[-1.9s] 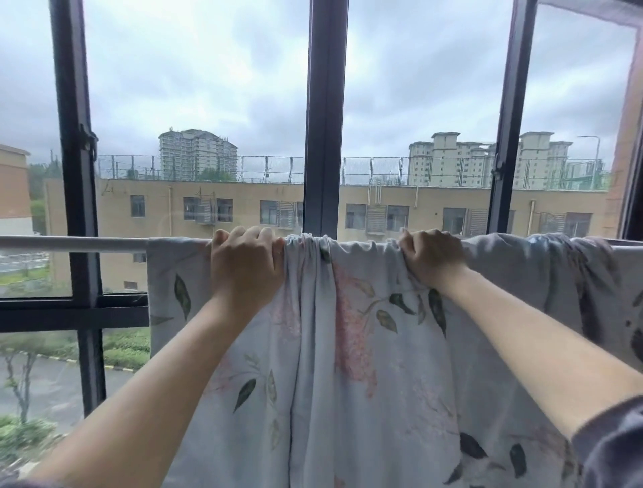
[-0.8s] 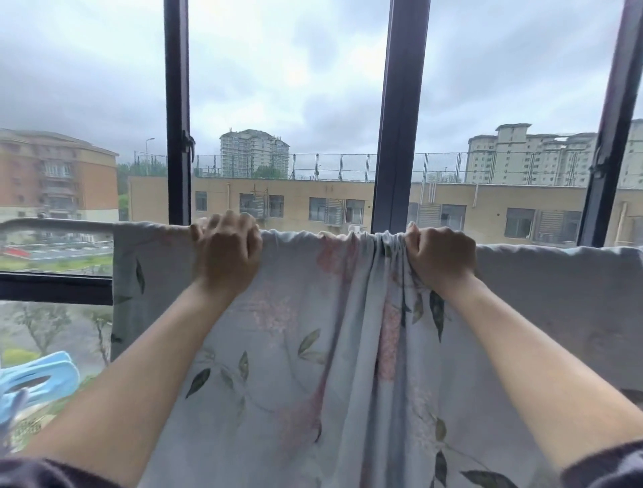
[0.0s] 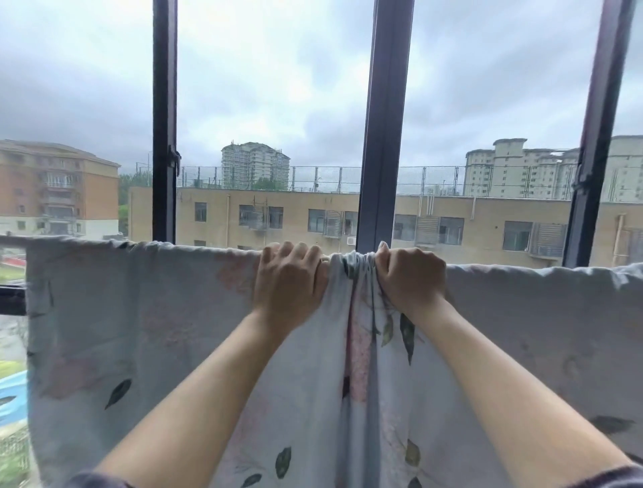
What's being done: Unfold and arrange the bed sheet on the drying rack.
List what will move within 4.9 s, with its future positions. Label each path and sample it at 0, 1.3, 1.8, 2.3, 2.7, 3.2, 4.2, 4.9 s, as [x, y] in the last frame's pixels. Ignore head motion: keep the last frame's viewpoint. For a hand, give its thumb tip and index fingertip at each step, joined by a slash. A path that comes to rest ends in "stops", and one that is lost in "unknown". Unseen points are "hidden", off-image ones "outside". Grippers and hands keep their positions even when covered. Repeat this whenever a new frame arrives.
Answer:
white floral bed sheet: [362, 377] [344, 385] [238, 405] [166, 410] [122, 378] [29, 349] outside outside
left hand: [320, 257]/[309, 262] [233, 251]/[231, 256] [72, 257]/[87, 241] [16, 264]/[18, 272] outside outside outside outside
right hand: [383, 240]/[395, 271] [347, 256]/[358, 270] [195, 257]/[219, 253] [117, 256]/[141, 241] [56, 239]/[82, 239] outside outside outside

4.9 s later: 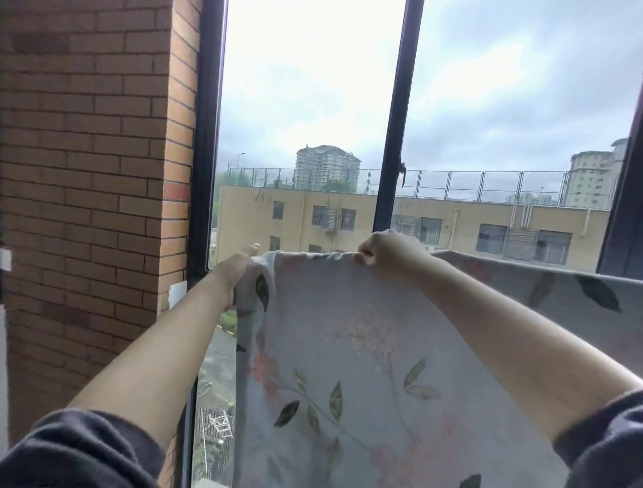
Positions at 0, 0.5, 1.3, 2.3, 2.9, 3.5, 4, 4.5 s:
white floral bed sheet: [417, 377] [400, 377] [490, 402] outside outside outside outside outside
left hand: [260, 249]/[268, 269] [208, 250]/[215, 253] [422, 252]/[421, 252] [541, 248]/[527, 264] outside outside outside outside
right hand: [355, 249]/[369, 263] [318, 231]/[330, 242] [469, 247]/[472, 257] outside outside outside outside outside

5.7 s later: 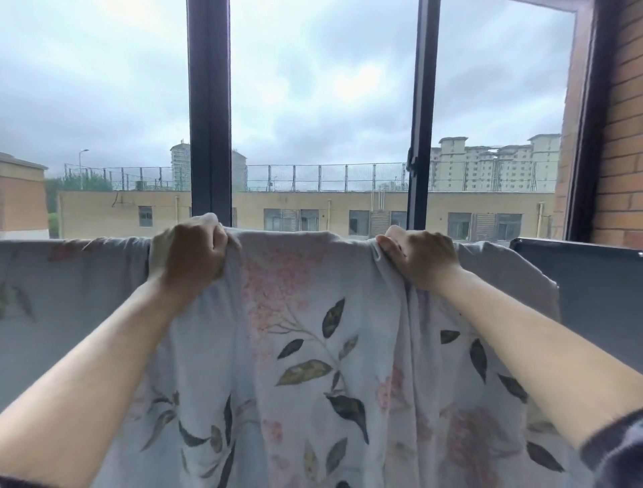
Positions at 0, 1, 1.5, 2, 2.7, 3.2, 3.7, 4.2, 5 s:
white floral bed sheet: [281, 367] [290, 376] [352, 363] [442, 383] [450, 370] [461, 375] [463, 375] [457, 396] [441, 434]
left hand: [219, 224]/[215, 241] [231, 228]/[230, 238] [426, 243]/[416, 243] [492, 235]/[463, 259] [484, 235]/[458, 250] [484, 235]/[458, 249] [487, 234]/[463, 249] [495, 243]/[464, 244] [489, 327]/[478, 288]
right hand: [381, 235]/[394, 244] [377, 236]/[389, 243] [495, 257]/[490, 242] [543, 293]/[535, 330] [555, 286]/[532, 285] [564, 290]/[547, 288] [605, 257]/[616, 250] [614, 259]/[613, 258] [595, 355]/[597, 335]

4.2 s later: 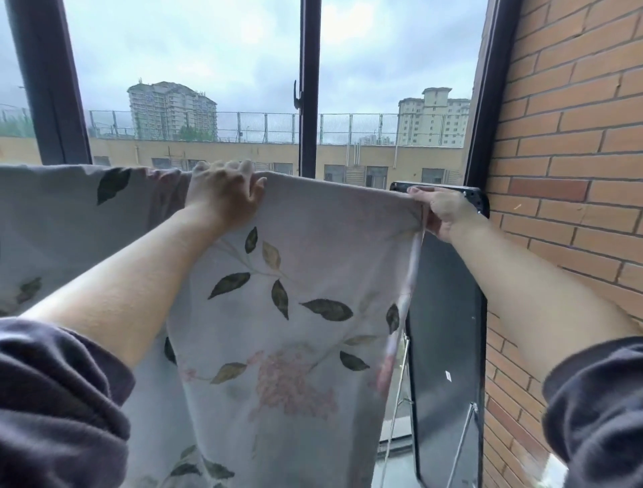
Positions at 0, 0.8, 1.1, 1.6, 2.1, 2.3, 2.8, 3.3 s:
white floral bed sheet: [216, 327] [187, 362] [162, 366] [228, 358] [250, 357] [245, 361] [240, 365] [234, 354]
left hand: [265, 174]/[246, 177] [250, 261]/[246, 222] [264, 394]/[263, 372] [348, 453]/[336, 440] [351, 426]/[341, 432] [329, 436]/[328, 452] [291, 469]/[301, 480] [286, 470]/[289, 477]
right hand: [405, 194]/[406, 193] [377, 287]/[397, 270] [348, 410]/[356, 397] [376, 464]/[374, 459] [340, 429]/[332, 425] [351, 437]/[337, 437] [332, 454]/[320, 438] [276, 404]/[275, 397]

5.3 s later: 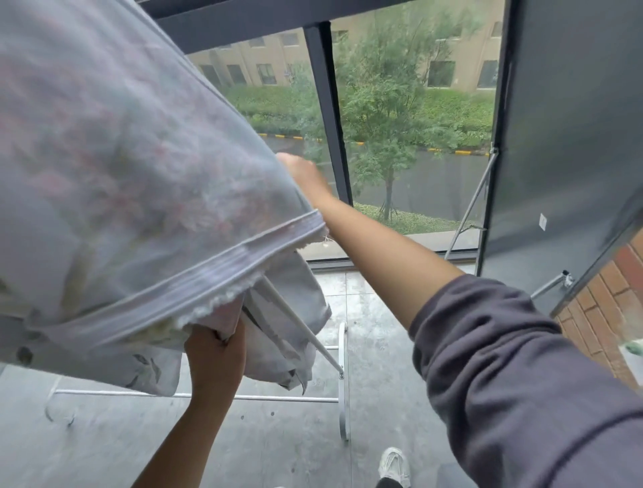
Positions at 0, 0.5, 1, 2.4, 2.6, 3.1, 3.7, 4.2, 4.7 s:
white floral bed sheet: [141, 211] [116, 219] [107, 213] [89, 210] [95, 214] [51, 225] outside outside outside
left hand: [239, 316]/[228, 342] [224, 315]/[219, 336] [194, 337]/[192, 353] [228, 335]/[208, 342] [244, 327]/[236, 317] [299, 370]/[288, 291] outside/[8, 289] unknown
right hand: [276, 171]/[271, 180] [240, 264]/[218, 273] [270, 165]/[265, 159] [294, 242]/[299, 246] [329, 245]/[328, 250] [298, 267]/[307, 246] [234, 192]/[244, 143] unknown

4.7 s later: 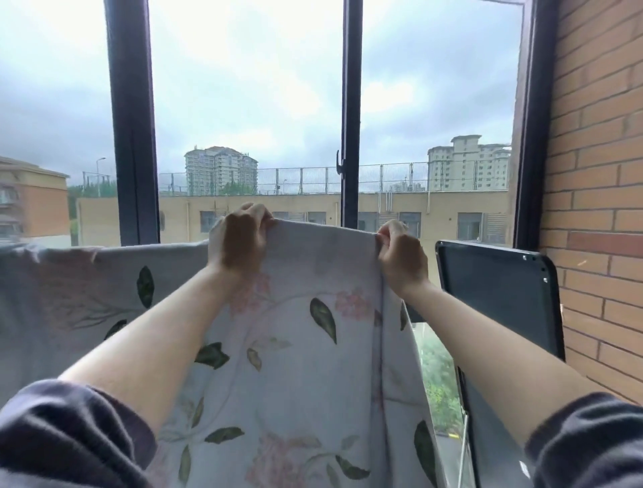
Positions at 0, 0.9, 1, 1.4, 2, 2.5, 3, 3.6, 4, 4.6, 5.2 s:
white floral bed sheet: [246, 362] [237, 362] [237, 348] [193, 378] [177, 354] [137, 364] [99, 379] [96, 370] [12, 416] [15, 461] [25, 459]
left hand: [266, 213]/[268, 218] [262, 221]/[254, 235] [259, 204]/[253, 219] [208, 238]/[196, 255] [167, 213]/[165, 222] [104, 226]/[99, 240] [94, 235]/[96, 258] [95, 232]/[89, 242] outside outside [22, 255]/[27, 252]
right hand: [382, 233]/[380, 239] [315, 217]/[327, 241] [314, 200]/[320, 222] [237, 249]/[245, 257] [245, 208]/[250, 221] [232, 263]/[241, 269] [167, 246]/[176, 248] [158, 243]/[181, 254] [144, 235]/[170, 243] [125, 241]/[147, 251] [125, 256]/[150, 246]

